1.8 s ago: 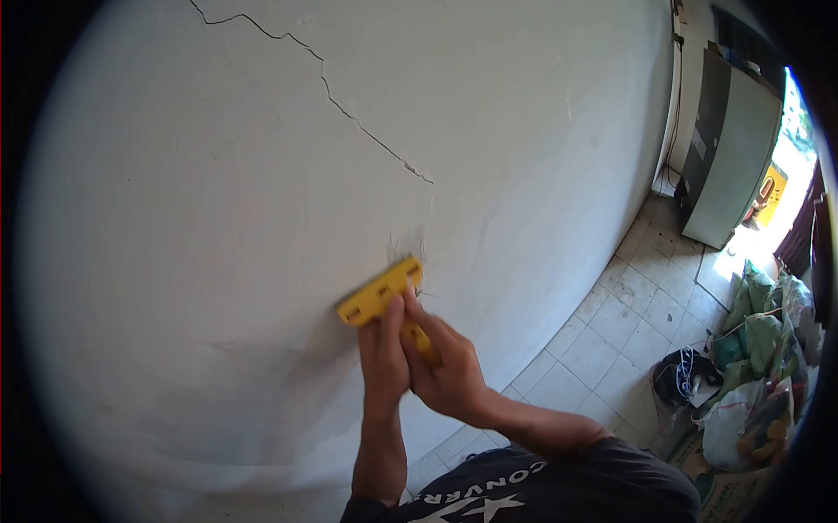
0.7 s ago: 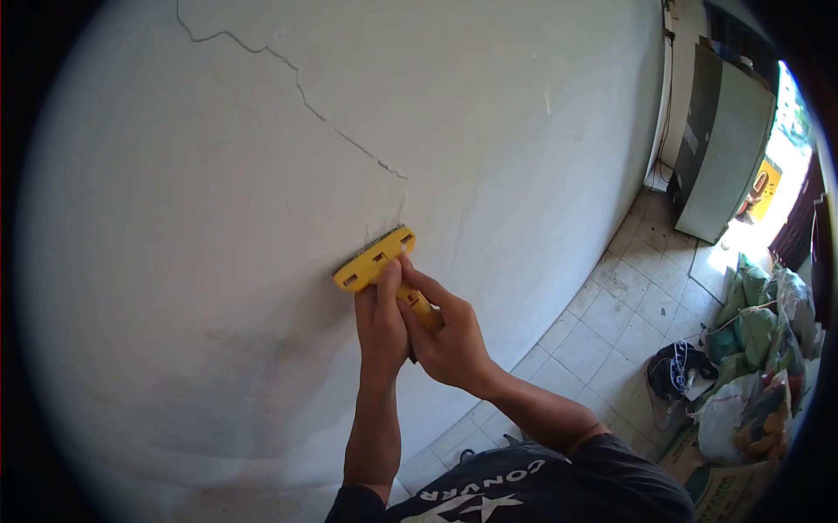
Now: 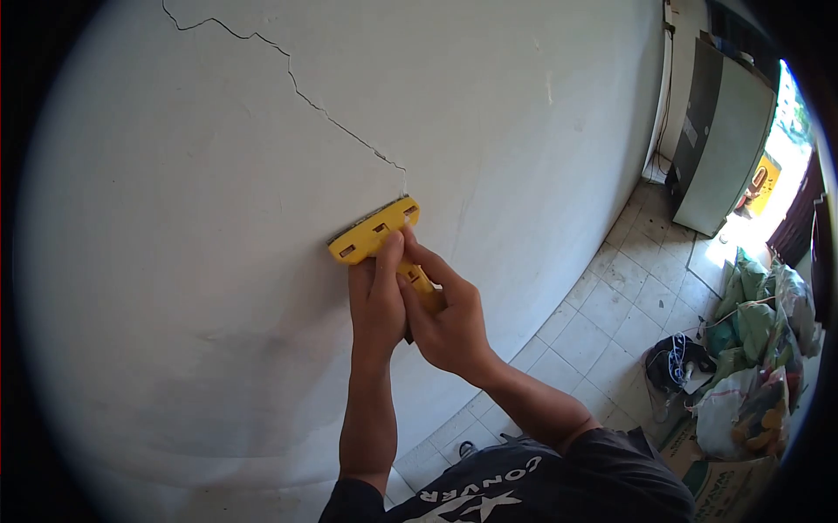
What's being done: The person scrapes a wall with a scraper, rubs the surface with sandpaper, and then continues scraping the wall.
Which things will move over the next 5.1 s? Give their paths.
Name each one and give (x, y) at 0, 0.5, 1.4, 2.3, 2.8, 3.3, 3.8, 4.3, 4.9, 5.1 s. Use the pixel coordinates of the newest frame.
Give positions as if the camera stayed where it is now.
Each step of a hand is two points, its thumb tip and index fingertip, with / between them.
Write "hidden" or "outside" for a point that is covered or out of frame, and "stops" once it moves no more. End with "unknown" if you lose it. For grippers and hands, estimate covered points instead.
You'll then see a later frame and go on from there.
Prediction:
yellow scraper: (381, 237) (388, 247) (379, 210) (371, 233) (372, 233) (375, 240) (366, 259) (367, 227) (356, 258) (356, 275)
left hand: (389, 242)/(403, 239) (392, 244)/(403, 240) (387, 213)/(414, 220) (376, 235)/(398, 235) (377, 234)/(399, 231) (388, 228)/(403, 222) (370, 259)/(389, 250) (371, 233)/(393, 234) (352, 256)/(379, 254) (356, 264)/(380, 260)
right hand: (398, 293)/(403, 247) (405, 291)/(407, 245) (403, 265)/(401, 220) (389, 286)/(394, 230) (393, 282)/(395, 230) (399, 287)/(400, 235) (389, 306)/(391, 252) (389, 283)/(391, 233) (373, 311)/(377, 248) (375, 319)/(380, 264)

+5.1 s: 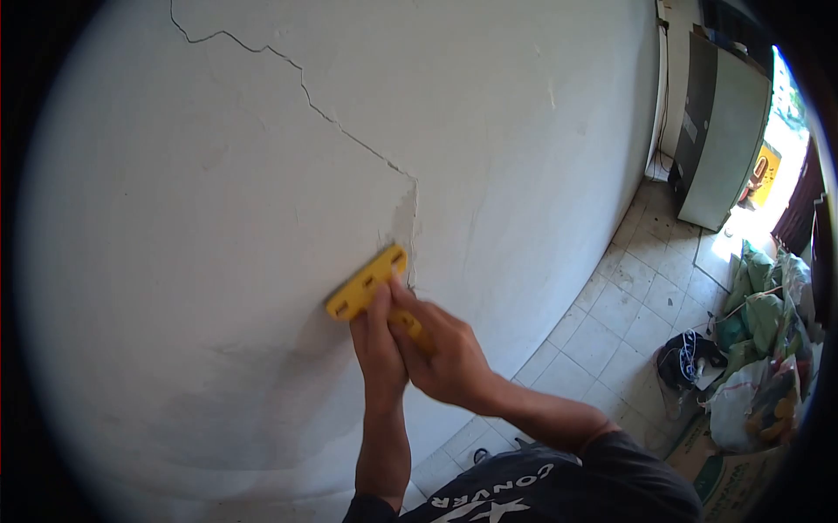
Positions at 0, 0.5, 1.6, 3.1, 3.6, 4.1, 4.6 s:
yellow scraper: (375, 288) (372, 284) (380, 267) (414, 311) (499, 426) (522, 415) (504, 510)
brown sandpaper piece: hidden hidden hidden hidden hidden (495, 439) (486, 504)
left hand: (374, 277)/(396, 272) (372, 278)/(400, 279) (386, 262)/(416, 264) (422, 311)/(438, 305) (517, 428)/(520, 440) (485, 437)/(486, 437) (472, 509)/(483, 505)
right hand: (394, 331)/(398, 277) (399, 326)/(394, 276) (406, 308)/(402, 263) (446, 338)/(436, 308) (515, 426)/(512, 422) (534, 416)/(543, 418) (525, 503)/(531, 502)

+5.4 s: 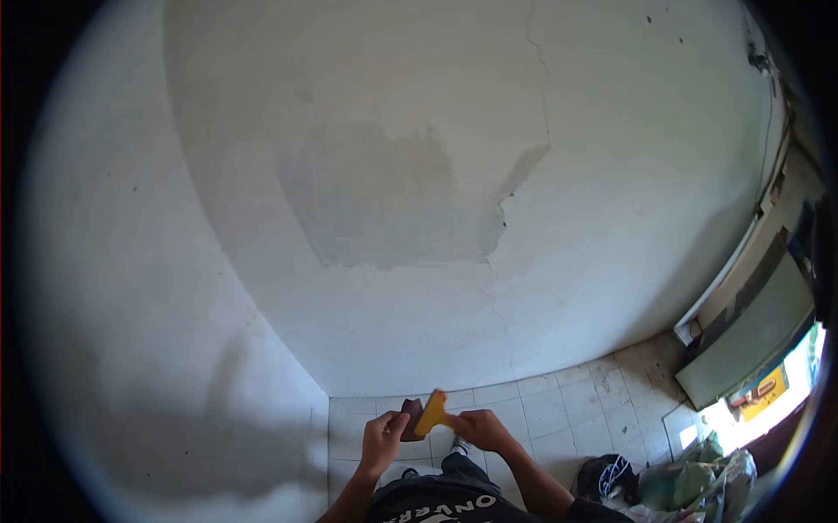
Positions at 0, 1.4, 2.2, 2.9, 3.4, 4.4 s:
yellow scraper: (435, 414) (410, 453) (395, 438) (394, 422) (389, 414) (372, 427)
brown sandpaper piece: (411, 420) (389, 431) (377, 435) (359, 426) (362, 425) (352, 423)
left hand: (406, 418)/(405, 420) (382, 430)/(388, 432) (373, 432)/(379, 437) (354, 425)/(358, 429) (352, 423)/(360, 428) (345, 422)/(354, 423)
right hand: (454, 420)/(455, 430) (428, 456)/(443, 456) (411, 441)/(425, 441) (410, 428)/(421, 437) (401, 430)/(413, 434) (387, 433)/(406, 434)

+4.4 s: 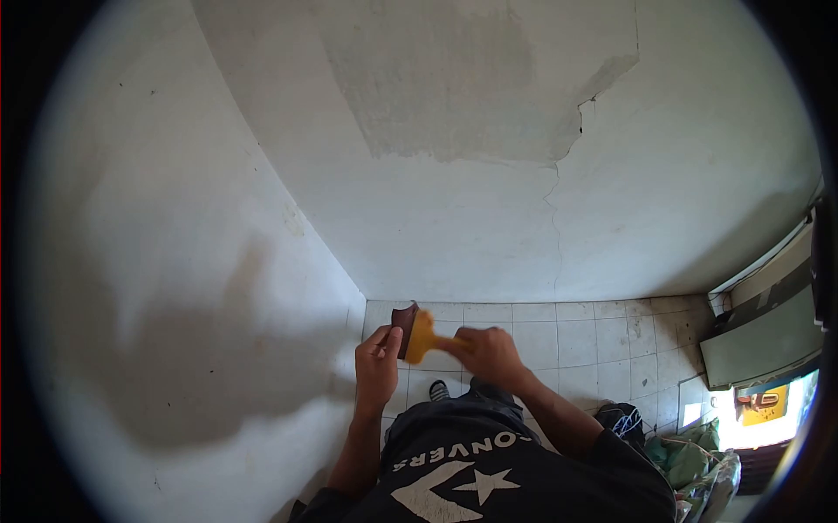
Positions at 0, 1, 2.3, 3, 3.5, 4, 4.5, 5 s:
yellow scraper: (424, 337) (436, 323) (465, 324) (451, 335) (513, 273) (557, 182) (560, 124) (555, 103)
brown sandpaper piece: (402, 331) (411, 319) (442, 313) (430, 319) (441, 303) (499, 239) (552, 158) (540, 113)
left hand: (395, 330)/(404, 332) (408, 323)/(416, 324) (442, 320)/(447, 322) (429, 325)/(437, 329) (429, 297)/(427, 291) (519, 241)/(509, 241) (559, 136)/(555, 144) (553, 113)/(559, 124)
right hand: (441, 346)/(461, 348) (450, 338)/(470, 336) (482, 331)/(500, 330) (474, 332)/(484, 331) (539, 282)/(527, 294) (566, 206)/(570, 186) (564, 148)/(578, 127) (551, 120)/(568, 107)

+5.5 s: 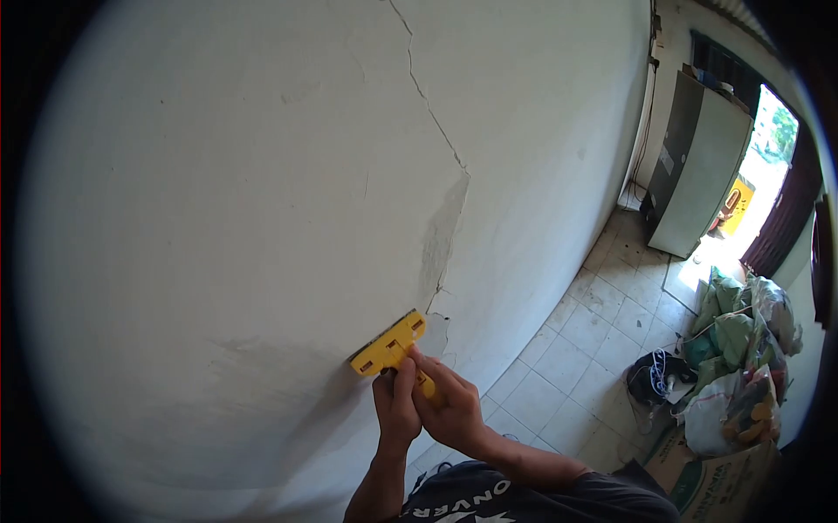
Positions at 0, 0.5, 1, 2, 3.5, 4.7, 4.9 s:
yellow scraper: (394, 348) (398, 334) (396, 346) (399, 316) (404, 298) (416, 234) (424, 250)
brown sandpaper piece: (389, 377) (388, 365) (391, 376) (390, 350) (393, 331) (403, 269) (412, 285)
left hand: (405, 361)/(423, 357) (401, 345)/(423, 348) (398, 350)/(416, 354) (413, 334)/(428, 337) (420, 311)/(422, 314) (434, 250)/(433, 260) (445, 262)/(440, 270)
right hand: (408, 384)/(413, 350) (416, 373)/(419, 335) (414, 380)/(418, 341) (420, 366)/(423, 320) (426, 345)/(427, 298) (442, 288)/(437, 242) (453, 296)/(449, 246)

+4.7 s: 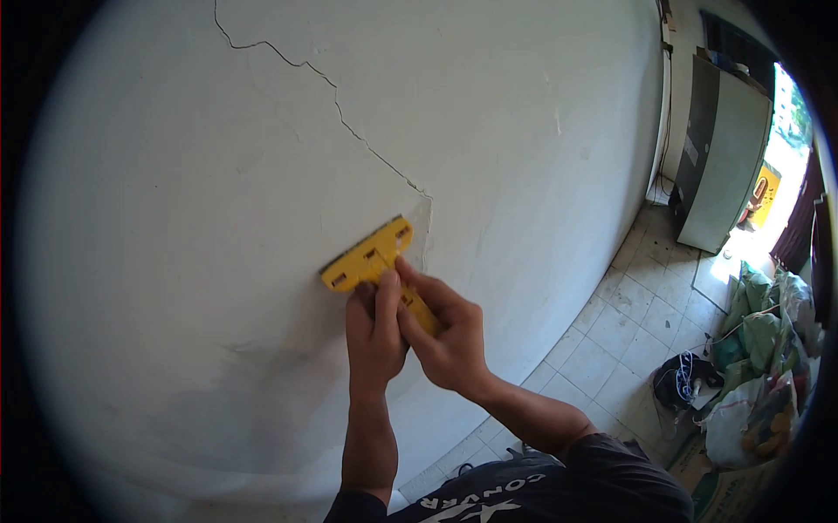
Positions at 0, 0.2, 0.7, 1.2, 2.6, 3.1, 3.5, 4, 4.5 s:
yellow scraper: (377, 261) (385, 276) (385, 277) (382, 283) (404, 300) (384, 368) (371, 358) (368, 346) (360, 328)
brown sandpaper piece: (367, 293) (375, 307) (375, 308) (370, 313) (400, 330) (382, 391) (368, 385) (363, 373) (355, 355)
left hand: (389, 277)/(399, 283) (400, 287)/(406, 291) (398, 285)/(404, 292) (396, 285)/(400, 281) (421, 313)/(430, 317) (393, 375)/(410, 381) (384, 365)/(397, 379) (385, 356)/(396, 368) (375, 343)/(388, 357)
right hand: (398, 310)/(399, 267) (408, 317)/(410, 271) (408, 320)/(405, 273) (405, 317)/(401, 272) (432, 333)/(427, 303) (405, 393)/(400, 373) (399, 386)/(394, 367) (396, 378)/(388, 357) (390, 365)/(382, 345)

